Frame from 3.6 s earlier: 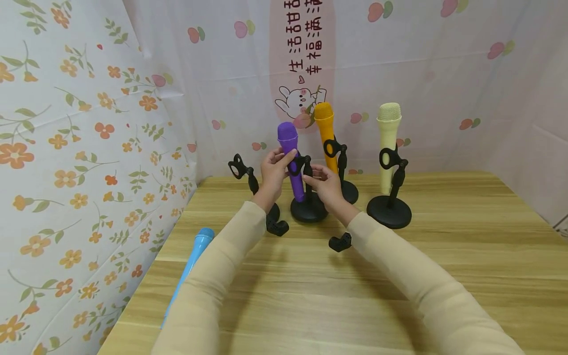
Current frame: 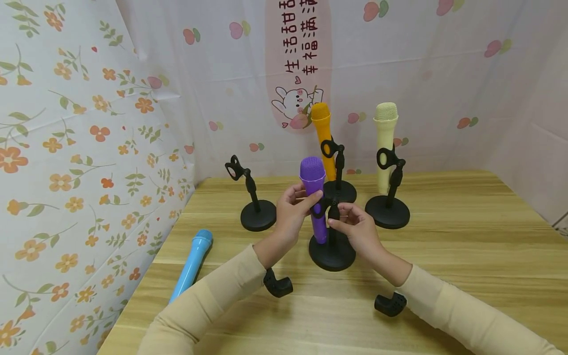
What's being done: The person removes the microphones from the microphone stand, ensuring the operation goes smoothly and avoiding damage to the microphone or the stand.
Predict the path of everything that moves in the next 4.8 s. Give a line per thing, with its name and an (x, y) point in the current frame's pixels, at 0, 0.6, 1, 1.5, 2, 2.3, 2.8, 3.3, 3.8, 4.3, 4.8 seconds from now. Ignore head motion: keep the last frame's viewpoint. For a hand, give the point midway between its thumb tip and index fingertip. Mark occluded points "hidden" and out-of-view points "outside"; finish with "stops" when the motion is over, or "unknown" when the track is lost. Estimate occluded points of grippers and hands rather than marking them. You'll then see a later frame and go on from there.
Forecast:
purple toy microphone: (316, 200) (316, 200) (316, 200) (317, 199) (316, 196) (315, 194) (314, 191) (313, 187) (311, 183) (308, 178) (305, 175)
left hand: (319, 188) (319, 189) (319, 190) (320, 190) (318, 185) (317, 183) (316, 179) (315, 174) (312, 169) (307, 164) (303, 162)

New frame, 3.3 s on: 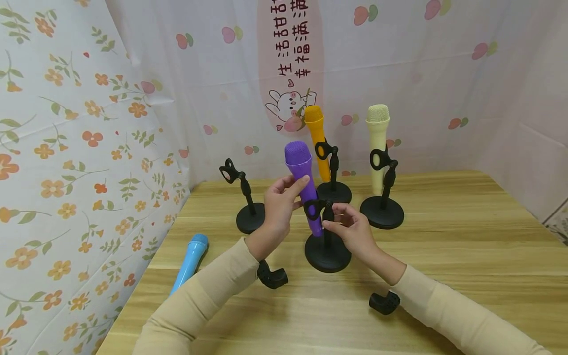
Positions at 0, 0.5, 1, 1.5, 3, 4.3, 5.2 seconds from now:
purple toy microphone: (306, 188) (304, 185) (302, 180) (299, 177) (288, 174) (279, 172) (261, 162)
left hand: (308, 176) (305, 171) (300, 166) (297, 164) (281, 161) (271, 158) (251, 149)

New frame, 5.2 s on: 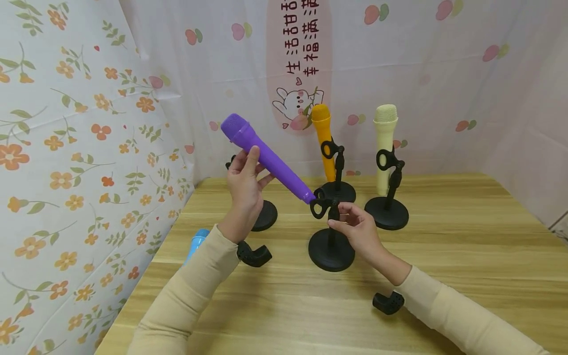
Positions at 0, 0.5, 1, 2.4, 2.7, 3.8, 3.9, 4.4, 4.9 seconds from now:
purple toy microphone: (269, 160) (260, 162) (264, 172) (267, 202) (266, 207) (260, 227) (259, 230) (253, 239) (242, 250)
black microphone stand: (332, 229) (332, 228) (332, 229) (332, 228) (332, 227) (324, 206) (323, 204) (316, 192) (308, 185)
left hand: (259, 146) (251, 147) (256, 156) (262, 182) (262, 186) (261, 204) (260, 206) (256, 216) (247, 224)
right hand: (335, 215) (335, 214) (336, 215) (335, 214) (335, 213) (328, 191) (327, 189) (319, 177) (311, 169)

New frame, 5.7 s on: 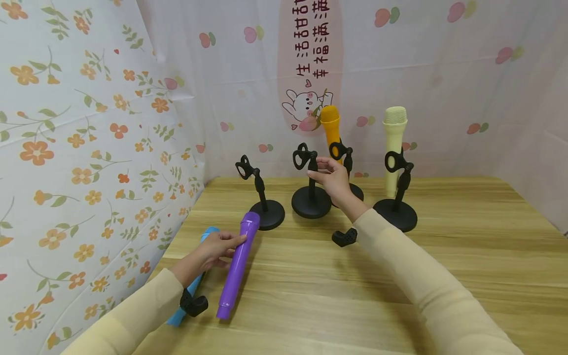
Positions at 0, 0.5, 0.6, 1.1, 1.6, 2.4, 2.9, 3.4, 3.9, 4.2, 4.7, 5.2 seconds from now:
purple toy microphone: (239, 264) (236, 269) (235, 269) (234, 273) (234, 275) stops
left hand: (248, 240) (245, 244) (244, 245) (243, 248) (243, 251) (243, 253) (242, 253) (241, 254) (243, 254) (244, 254) (243, 253) (239, 247)
right hand: (314, 165) (310, 164) (310, 164) (307, 163) (306, 166) stops

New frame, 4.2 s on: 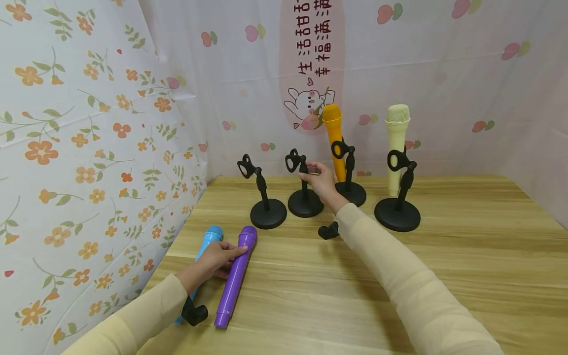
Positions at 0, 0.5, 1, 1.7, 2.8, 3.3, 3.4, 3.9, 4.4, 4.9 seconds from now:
left hand: (245, 252) (245, 252) (241, 246) (243, 228) (283, 196) (299, 179) (303, 177) (317, 165) (329, 152) (335, 141)
right hand: (305, 168) (305, 168) (307, 168) (319, 173) (344, 176) (352, 175) (354, 175) (359, 171) (358, 166) (358, 161)

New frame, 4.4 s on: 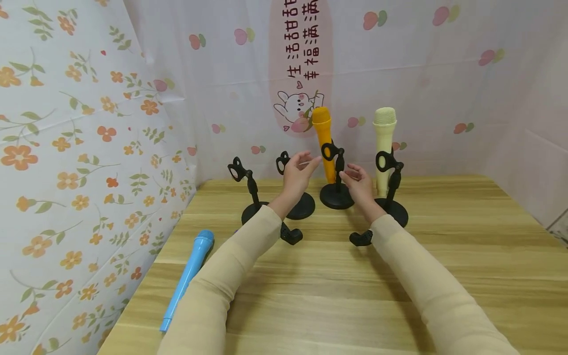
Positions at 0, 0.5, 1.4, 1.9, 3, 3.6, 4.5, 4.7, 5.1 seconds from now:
black microphone stand: (339, 177) (339, 177) (339, 176) (338, 176) (339, 177) (339, 179) (339, 187) (340, 189) (341, 192)
left hand: (319, 154) (324, 143) (325, 130) (325, 131) (326, 130) (326, 131) (326, 135) (325, 137) (326, 140)
right hand: (348, 168) (347, 163) (344, 157) (342, 157) (342, 159) (343, 160) (343, 166) (343, 168) (345, 172)

